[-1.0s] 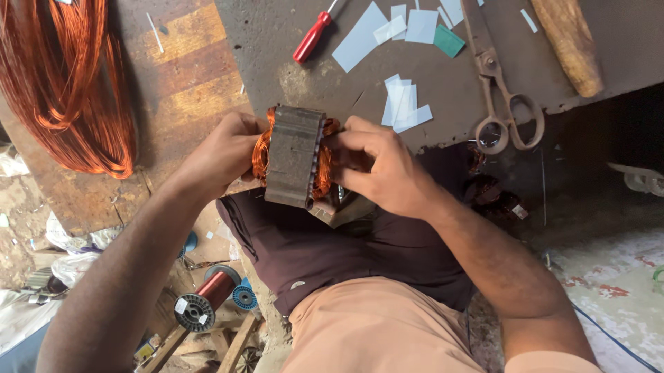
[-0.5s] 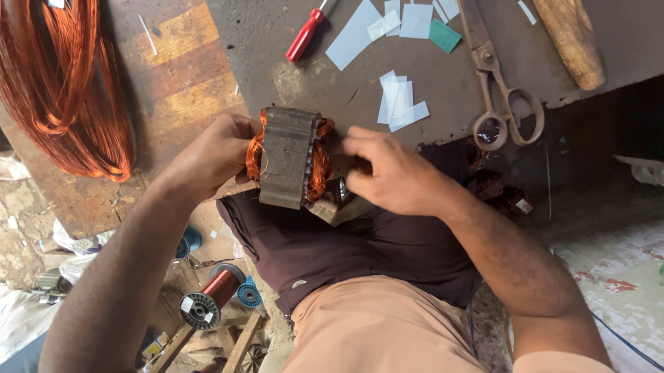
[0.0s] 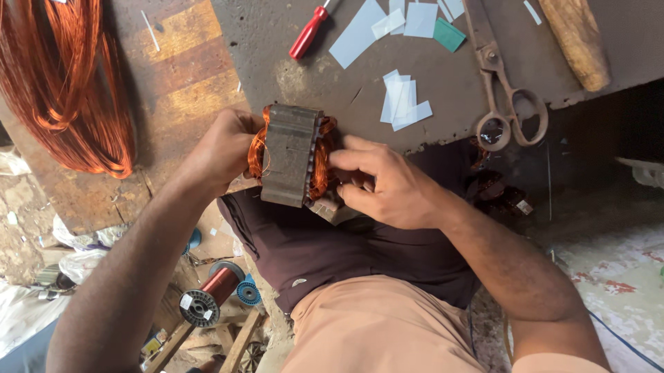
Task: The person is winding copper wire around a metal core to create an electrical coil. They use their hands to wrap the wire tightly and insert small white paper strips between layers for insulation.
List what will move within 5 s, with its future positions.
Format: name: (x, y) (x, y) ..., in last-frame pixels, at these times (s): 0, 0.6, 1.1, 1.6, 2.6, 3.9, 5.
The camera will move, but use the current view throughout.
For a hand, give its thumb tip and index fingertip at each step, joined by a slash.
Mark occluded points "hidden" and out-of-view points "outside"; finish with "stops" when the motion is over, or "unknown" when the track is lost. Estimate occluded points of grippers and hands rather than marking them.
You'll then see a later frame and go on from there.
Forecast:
left hand: (287, 137)/(289, 147) (285, 152)/(286, 161) (287, 141)/(291, 145) (282, 148)/(283, 153) (281, 162)/(293, 142) (279, 150)/(283, 141) (284, 134)/(281, 123)
right hand: (347, 186)/(335, 171) (357, 179)/(341, 160) (347, 182)/(328, 161) (351, 193)/(343, 180) (337, 167)/(334, 148) (337, 153)/(341, 146) (336, 191)/(332, 180)

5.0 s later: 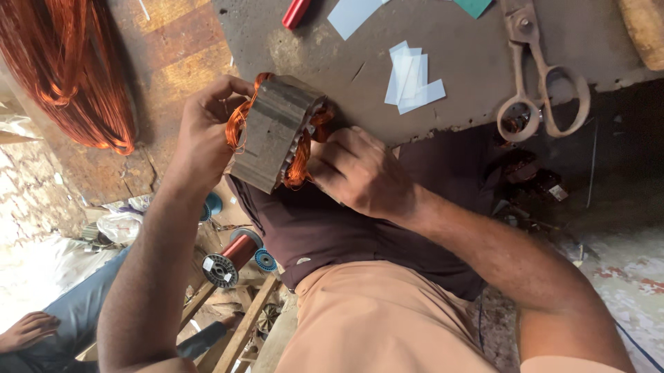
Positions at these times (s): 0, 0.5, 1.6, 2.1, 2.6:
left hand: (264, 110)/(261, 97) (271, 114)/(273, 97) (270, 111)/(273, 94) (268, 109)/(272, 93) (236, 96)/(253, 98)
right hand: (318, 176)/(313, 164) (322, 173)/(314, 156) (320, 171)/(311, 157) (321, 170)/(315, 157) (320, 152)/(319, 146)

